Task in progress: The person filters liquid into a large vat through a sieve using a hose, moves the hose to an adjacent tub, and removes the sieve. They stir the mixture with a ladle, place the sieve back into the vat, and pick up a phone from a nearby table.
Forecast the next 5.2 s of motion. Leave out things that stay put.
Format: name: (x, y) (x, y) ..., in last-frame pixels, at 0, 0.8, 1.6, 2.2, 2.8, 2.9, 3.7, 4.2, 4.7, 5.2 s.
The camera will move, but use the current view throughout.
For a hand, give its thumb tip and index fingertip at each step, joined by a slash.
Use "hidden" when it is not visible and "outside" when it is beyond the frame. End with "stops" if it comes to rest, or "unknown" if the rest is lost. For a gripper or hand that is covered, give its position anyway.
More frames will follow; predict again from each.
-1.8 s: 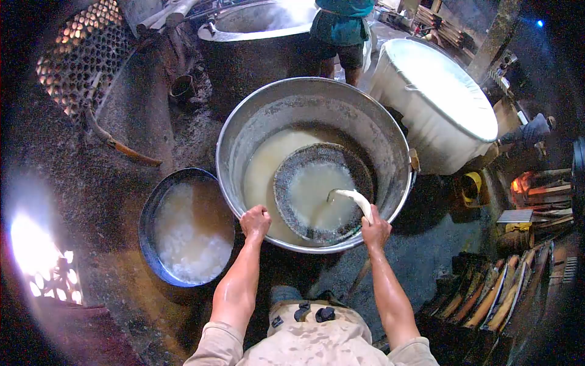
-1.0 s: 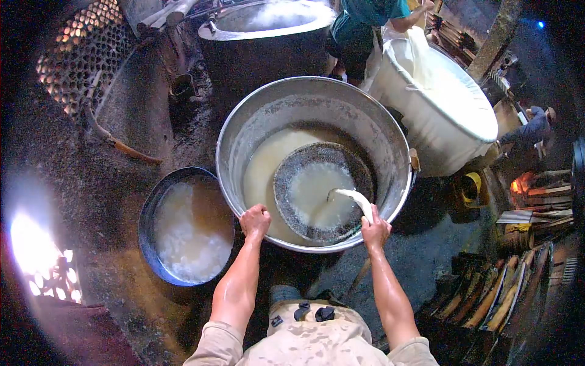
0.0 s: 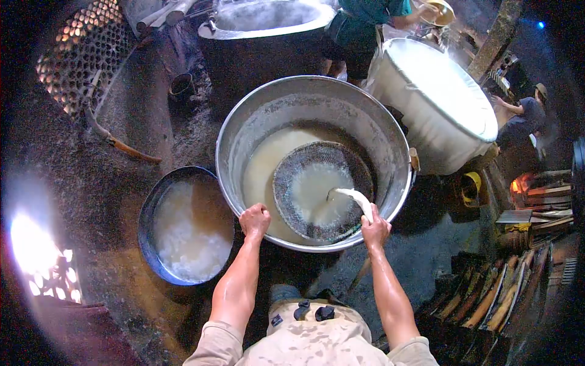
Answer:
white hose: (363, 201) (362, 201) (362, 201) (362, 202) (362, 201) (362, 201) (371, 221) (199, 253) (200, 271) (188, 273)
left hand: (263, 210)/(264, 209) (263, 209)/(264, 209) (263, 210)/(264, 209) (263, 209)/(264, 209) (263, 210)/(264, 209) (264, 211)/(264, 209) (229, 269)/(230, 262) (201, 340)/(200, 336) (207, 360)/(206, 356) (218, 289)/(217, 284)
right hand: (364, 218)/(373, 203) (364, 219)/(373, 204) (364, 218)/(374, 203) (364, 218)/(374, 204) (364, 218)/(373, 204) (364, 219)/(373, 204) (367, 278)/(382, 242) (185, 299)/(183, 275) (190, 294)/(187, 274) (241, 190)/(236, 182)

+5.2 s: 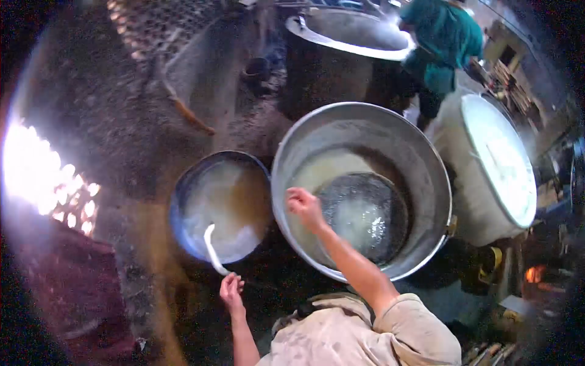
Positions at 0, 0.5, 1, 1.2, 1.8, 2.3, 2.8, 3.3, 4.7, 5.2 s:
round woven sieve: (360, 220) (359, 221) (355, 230) (354, 231) (354, 231) (355, 233) (356, 232) (340, 200) (260, 322) (273, 314)
left hand: (234, 279)/(234, 274) (319, 206)/(316, 206) (310, 226)/(303, 229) (314, 224)/(306, 229) (318, 225)/(312, 231) (316, 226)/(310, 228) (313, 218)/(307, 213) (304, 171)/(294, 155) (237, 341)/(239, 337) (251, 325)/(254, 322)
right hand: (292, 202)/(290, 192) (403, 215)/(402, 214) (404, 223)/(404, 224) (402, 227)/(402, 229) (402, 229)/(402, 230) (404, 227)/(404, 228) (408, 226)/(409, 227) (393, 216)/(392, 220) (374, 253)/(374, 246) (454, 230)/(443, 224)

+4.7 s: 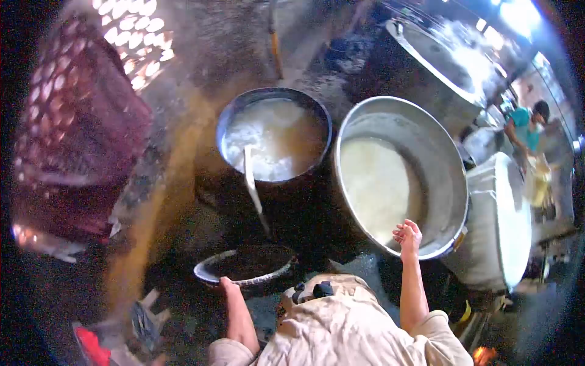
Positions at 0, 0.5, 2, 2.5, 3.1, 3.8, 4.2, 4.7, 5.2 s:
round woven sieve: (247, 266) (270, 263) (264, 286) (268, 285) (268, 285) (278, 284) (276, 270) (266, 282) (266, 294)
metal ladle with wooden handle: (459, 239) (459, 239) (392, 191) (398, 180) (363, 187) (341, 195) (369, 171) (414, 189) (387, 191)
left hand: (221, 274)/(224, 271) (244, 263)/(247, 262) (247, 297)/(246, 295) (252, 302)/(251, 303) (256, 313)/(255, 315) (262, 309)/(261, 312) (260, 305)/(260, 309) (250, 315)/(248, 315) (251, 328)/(250, 326)
right hand: (405, 225)/(405, 220) (459, 247)/(452, 238) (387, 217)/(388, 218) (395, 202)/(397, 202) (369, 210)/(371, 211) (344, 220)/(345, 220) (366, 196)/(373, 197) (405, 216)/(407, 216) (374, 214)/(375, 214)

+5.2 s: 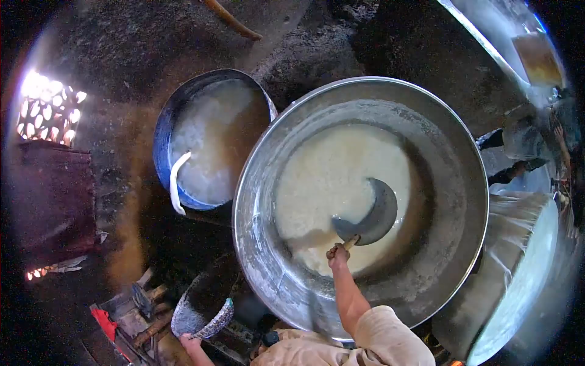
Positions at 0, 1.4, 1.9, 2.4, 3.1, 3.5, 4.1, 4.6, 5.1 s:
round woven sieve: (206, 301) (205, 292) (210, 291) (208, 294) (206, 295) (208, 284) (204, 289) (201, 295) (204, 300)
metal ladle with wooden handle: (365, 214) (359, 172) (388, 241) (363, 204) (357, 156) (393, 187) (370, 249) (369, 202) (385, 170)
left hand: (184, 330)/(186, 327) (185, 322)/(186, 324) (186, 315)/(187, 316) (189, 323)/(186, 325) (187, 325)/(186, 326) (185, 308)/(184, 305) (180, 304)/(181, 299) (178, 316)/(178, 313) (182, 317)/(181, 316)
right hand: (337, 243)/(338, 244) (340, 196)/(341, 198) (361, 264)/(362, 266) (342, 229)/(344, 234) (342, 170)/(344, 175) (372, 192)/(373, 195) (347, 261)/(349, 267) (350, 224)/(352, 230) (367, 193)/(367, 196)

